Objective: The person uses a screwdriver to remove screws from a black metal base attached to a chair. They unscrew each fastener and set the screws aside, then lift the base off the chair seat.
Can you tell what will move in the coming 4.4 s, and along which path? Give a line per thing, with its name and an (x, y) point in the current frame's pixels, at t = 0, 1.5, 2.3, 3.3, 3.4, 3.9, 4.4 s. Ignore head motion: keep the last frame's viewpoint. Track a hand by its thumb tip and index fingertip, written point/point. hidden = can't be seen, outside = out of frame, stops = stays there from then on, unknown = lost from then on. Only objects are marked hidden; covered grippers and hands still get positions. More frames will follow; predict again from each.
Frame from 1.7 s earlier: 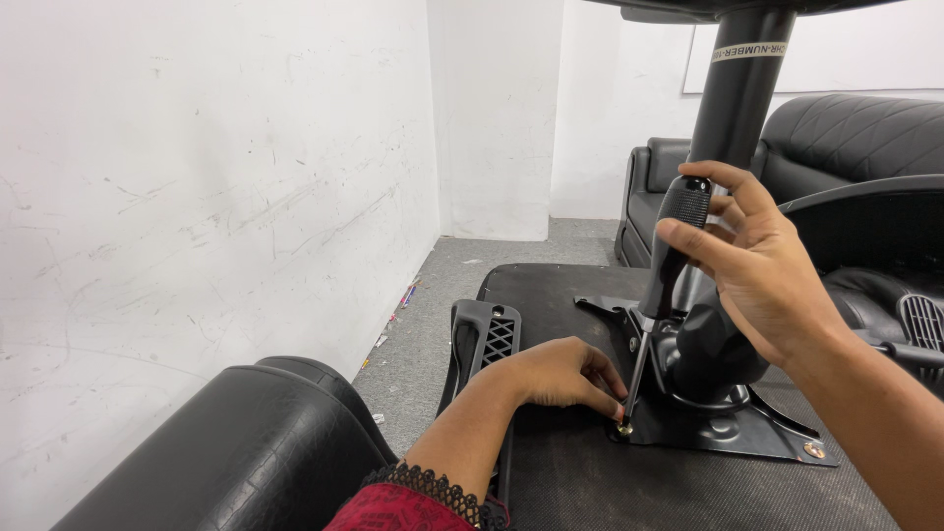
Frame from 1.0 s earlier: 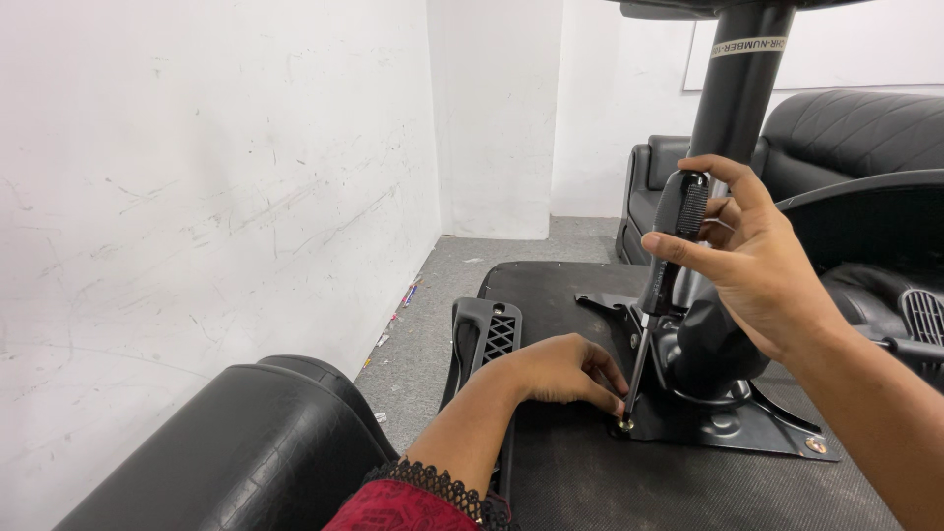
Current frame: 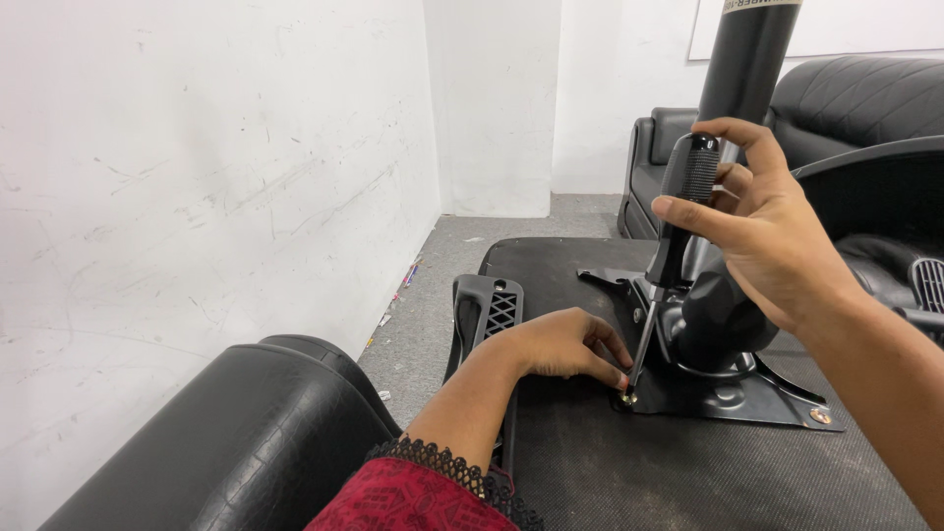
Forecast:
right hand: (659, 213)/(701, 128) (679, 201)/(700, 124) (685, 204)/(716, 118) (685, 212)/(704, 131) (673, 203)/(706, 130) stops

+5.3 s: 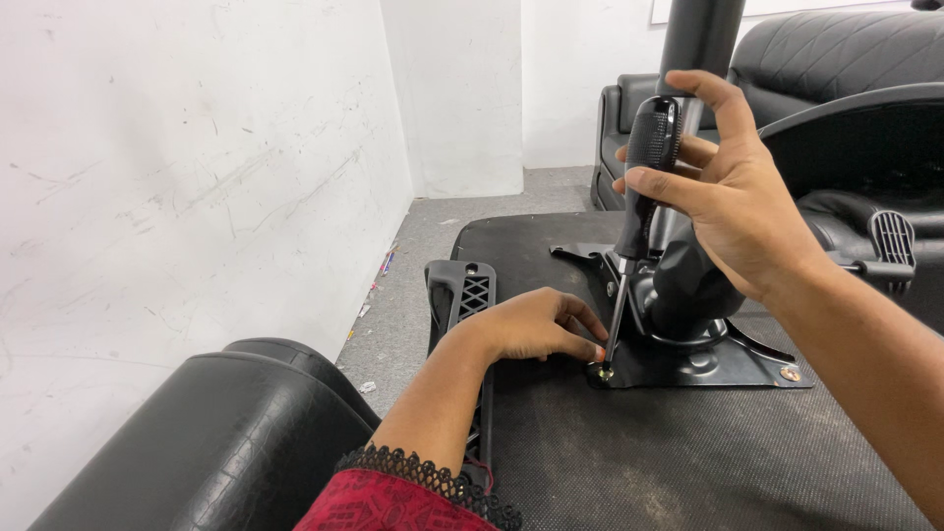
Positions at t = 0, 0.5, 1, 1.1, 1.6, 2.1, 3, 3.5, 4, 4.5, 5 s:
right hand: (633, 186)/(673, 89) (629, 195)/(668, 88) (622, 193)/(663, 94) (623, 191)/(660, 88) (617, 196)/(664, 89) (626, 195)/(660, 92) (627, 189)/(652, 90) (615, 202)/(661, 91) (617, 203)/(661, 88) (619, 200)/(662, 87) (619, 202)/(644, 83)

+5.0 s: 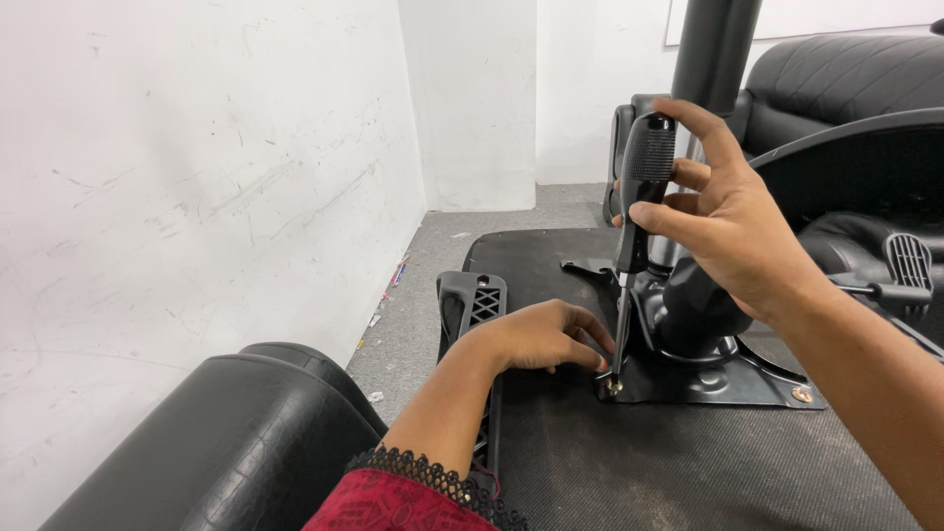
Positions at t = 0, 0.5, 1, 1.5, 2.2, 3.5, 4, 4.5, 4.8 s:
black-handled screwdriver: (637, 236) (633, 236) (633, 237) (637, 237) (636, 235) (625, 236) (646, 236) (658, 241) (649, 238)
left hand: (599, 366)/(608, 352) (597, 365)/(607, 353) (596, 367)/(606, 355) (599, 366)/(607, 355) (604, 364)/(610, 353) (644, 316)/(610, 305) (628, 315)/(637, 297) (646, 332)/(625, 305) (652, 332)/(628, 312)
right hand: (632, 219)/(658, 106) (625, 225)/(673, 99) (627, 222)/(670, 109) (612, 223)/(662, 114) (609, 237)/(658, 109) (615, 234)/(643, 150) (610, 232)/(641, 151) (617, 235)/(653, 145) (602, 246)/(638, 154)

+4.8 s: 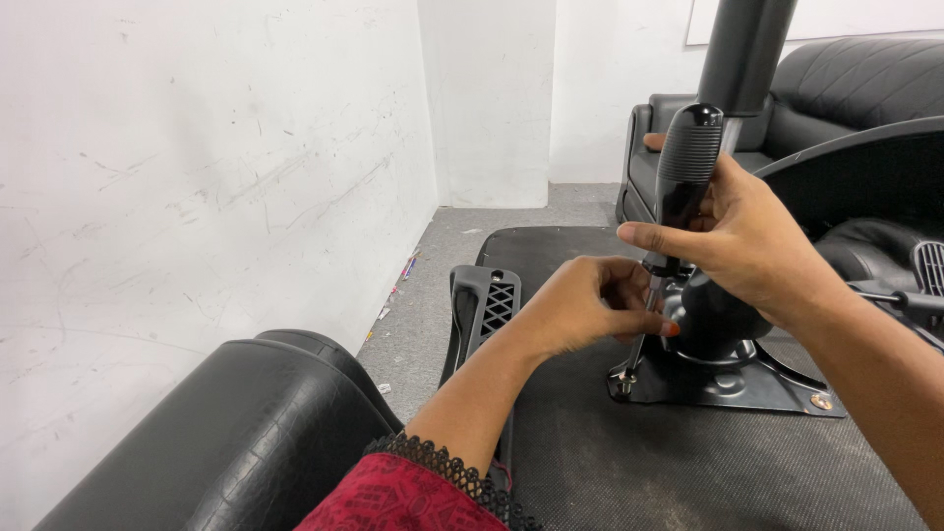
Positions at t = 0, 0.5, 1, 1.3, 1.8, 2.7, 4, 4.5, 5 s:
black-handled screwdriver: (671, 236) (658, 234) (660, 234) (641, 219) (586, 207) (601, 195) (925, 296) outside outside
brass screw: (627, 381) (625, 380) (627, 378) (625, 376) (625, 371) (648, 373) hidden hidden hidden
left hand: (670, 331)/(645, 310) (661, 314)/(644, 311) (647, 315)/(643, 303) (648, 299)/(631, 291) (606, 267)/(601, 268) (609, 252)/(615, 251) (881, 350)/(884, 356) outside outside
right hand: (623, 243)/(662, 151) (637, 237)/(675, 179) (629, 237)/(655, 175) (625, 230)/(658, 153) (622, 393)/(652, 375) (648, 394)/(666, 384) (841, 383)/(856, 381) outside outside

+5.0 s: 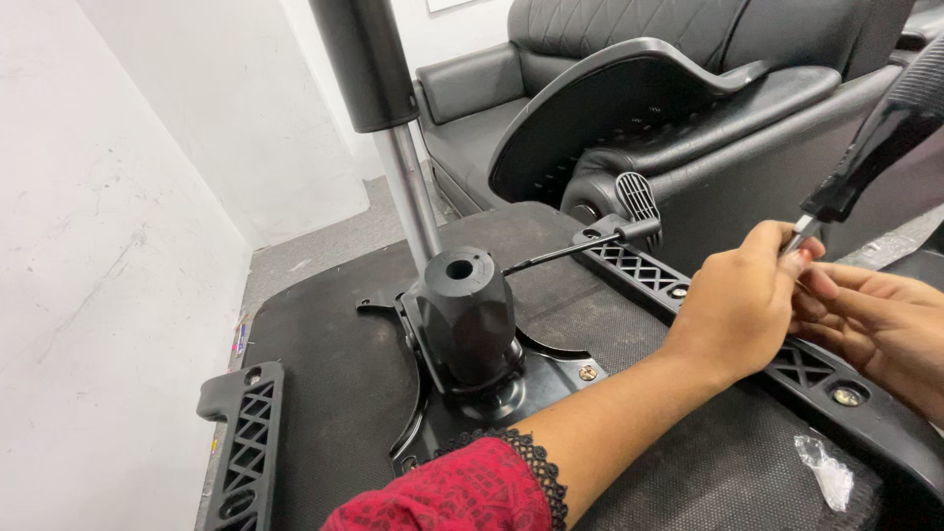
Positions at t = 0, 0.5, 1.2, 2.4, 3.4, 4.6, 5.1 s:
black-handled screwdriver: (853, 177) (929, 219) (923, 219) (649, 226) (582, 239) stops
left hand: (800, 246)/(804, 245) (865, 277)/(877, 280) (863, 275)/(872, 283) (628, 310)/(626, 303) (520, 328)/(464, 232) (523, 329)/(483, 257) (521, 329)/(484, 258)
right hand: (824, 276)/(789, 296) (878, 409)/(877, 414) (875, 343)/(859, 353) (629, 145)/(627, 158) (580, 137)/(559, 157) (590, 145)/(561, 164) (590, 144)/(559, 166)

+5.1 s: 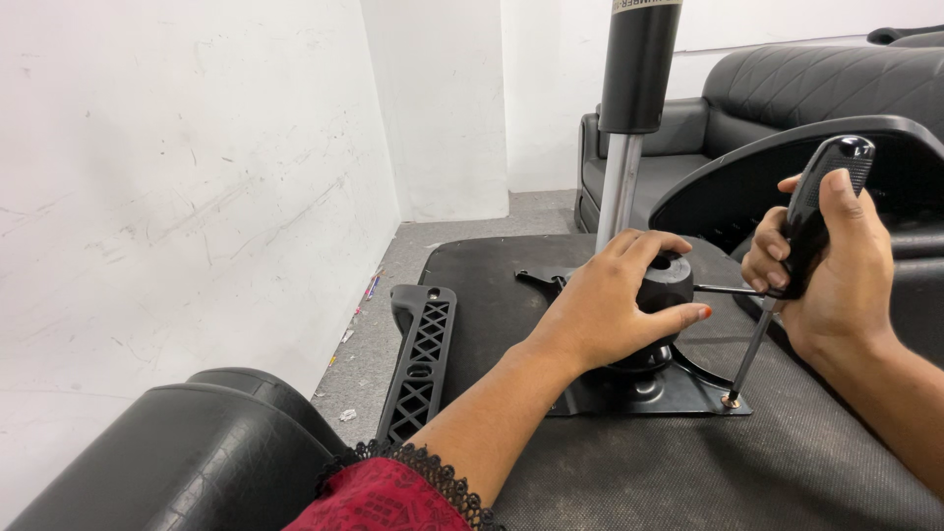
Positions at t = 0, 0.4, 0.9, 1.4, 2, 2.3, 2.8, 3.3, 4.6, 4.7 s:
black-handled screwdriver: (795, 265) (763, 264) (735, 261) (762, 261) (761, 264) (762, 261) (766, 263) (774, 265) stops
right hand: (845, 173)/(791, 190) (783, 182)/(743, 191) (715, 254)/(725, 217) (747, 263)/(752, 213) (755, 269)/(751, 225) (754, 258)/(824, 123) (754, 180)/(789, 131) (769, 160)/(759, 182) (798, 180)/(747, 191) (790, 179)/(741, 186)

